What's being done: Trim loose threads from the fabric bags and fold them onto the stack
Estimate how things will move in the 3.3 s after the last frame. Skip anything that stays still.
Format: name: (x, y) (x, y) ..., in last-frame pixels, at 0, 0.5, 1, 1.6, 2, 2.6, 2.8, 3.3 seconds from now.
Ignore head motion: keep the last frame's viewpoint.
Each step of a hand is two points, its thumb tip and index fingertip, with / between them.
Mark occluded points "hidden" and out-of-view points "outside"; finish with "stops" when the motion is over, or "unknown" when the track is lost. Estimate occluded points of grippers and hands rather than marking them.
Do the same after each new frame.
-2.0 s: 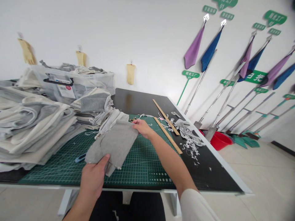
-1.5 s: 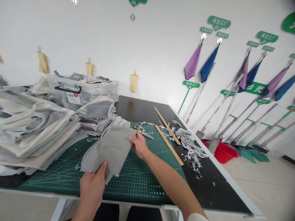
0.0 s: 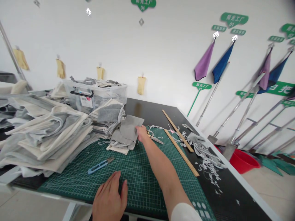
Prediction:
left hand: (124, 182)/(121, 174) (124, 182)/(121, 174) (122, 182)/(120, 172) (125, 189)/(125, 179) (122, 194)/(125, 185) (121, 195)/(123, 185) (121, 196)/(123, 185) (87, 201)/(94, 191)

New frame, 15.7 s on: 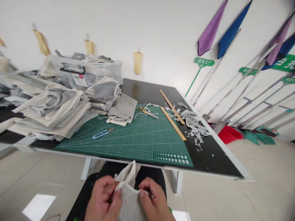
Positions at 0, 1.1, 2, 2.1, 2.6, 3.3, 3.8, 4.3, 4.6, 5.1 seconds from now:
cream and grey fabric bag: (129, 193) (128, 199) (127, 203) (127, 203) (131, 202) (127, 201) (131, 196) (125, 192) (125, 192) (127, 195)
blue thread snips: (102, 133) (102, 133) (102, 133) (102, 133) (102, 133) (102, 133) (102, 133) (105, 132) (106, 132) (114, 176)
right hand: (140, 195)/(138, 191) (134, 187)/(136, 195) (131, 197)/(131, 201) (129, 200)/(128, 198) (133, 191)/(133, 201) (130, 197)/(129, 201) (143, 183)/(139, 191) (139, 177)/(139, 189) (141, 177)/(142, 189) (140, 178)/(138, 189)

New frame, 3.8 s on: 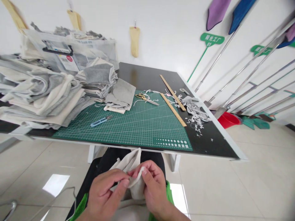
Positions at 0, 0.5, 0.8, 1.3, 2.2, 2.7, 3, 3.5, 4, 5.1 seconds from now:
cream and grey fabric bag: (132, 178) (127, 174) (127, 174) (129, 176) (134, 175) (135, 175) (134, 176) (134, 176) (133, 176) (130, 179)
blue thread snips: (100, 122) (103, 119) (104, 119) (115, 160) (127, 167) (126, 171) (125, 172) (123, 173) (122, 175) (122, 171)
left hand: (125, 175)/(126, 178) (104, 120)/(100, 119) (105, 121)/(100, 122) (124, 157)/(123, 156) (125, 171)/(130, 162) (129, 175)/(131, 171) (129, 175)/(131, 171) (129, 175)/(130, 174) (128, 176)/(130, 174) (122, 171)/(126, 176)
right hand: (144, 167)/(140, 174) (139, 161)/(140, 170) (141, 161)/(143, 170) (141, 162)/(139, 171) (141, 164)/(138, 173) (141, 165)/(139, 173) (141, 165)/(139, 174) (140, 165)/(138, 174) stops

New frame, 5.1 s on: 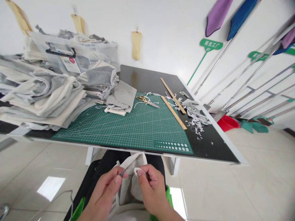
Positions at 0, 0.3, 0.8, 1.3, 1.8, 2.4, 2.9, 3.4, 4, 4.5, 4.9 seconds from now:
blue thread snips: (122, 174) (124, 176) (104, 175) (125, 174) (120, 179) (118, 175) (114, 181) (116, 179) (114, 181) (120, 180) (117, 182)
left hand: (122, 175)/(126, 180) (125, 178)/(125, 187) (103, 168)/(111, 173) (123, 175)/(124, 185) (124, 181)/(125, 187) (120, 176)/(120, 181) (123, 176)/(122, 179) (125, 172)/(125, 177) (121, 177)/(120, 169) (121, 183)/(124, 182) (119, 186)/(121, 180)
right hand: (140, 170)/(137, 179) (139, 171)/(137, 180) (136, 173)/(135, 183) (138, 172)/(136, 182) (137, 172)/(135, 182) (136, 173)/(135, 183) (135, 175)/(134, 184) (132, 182)/(130, 188) (133, 178)/(131, 188) (135, 174)/(134, 183) (133, 177)/(132, 186)

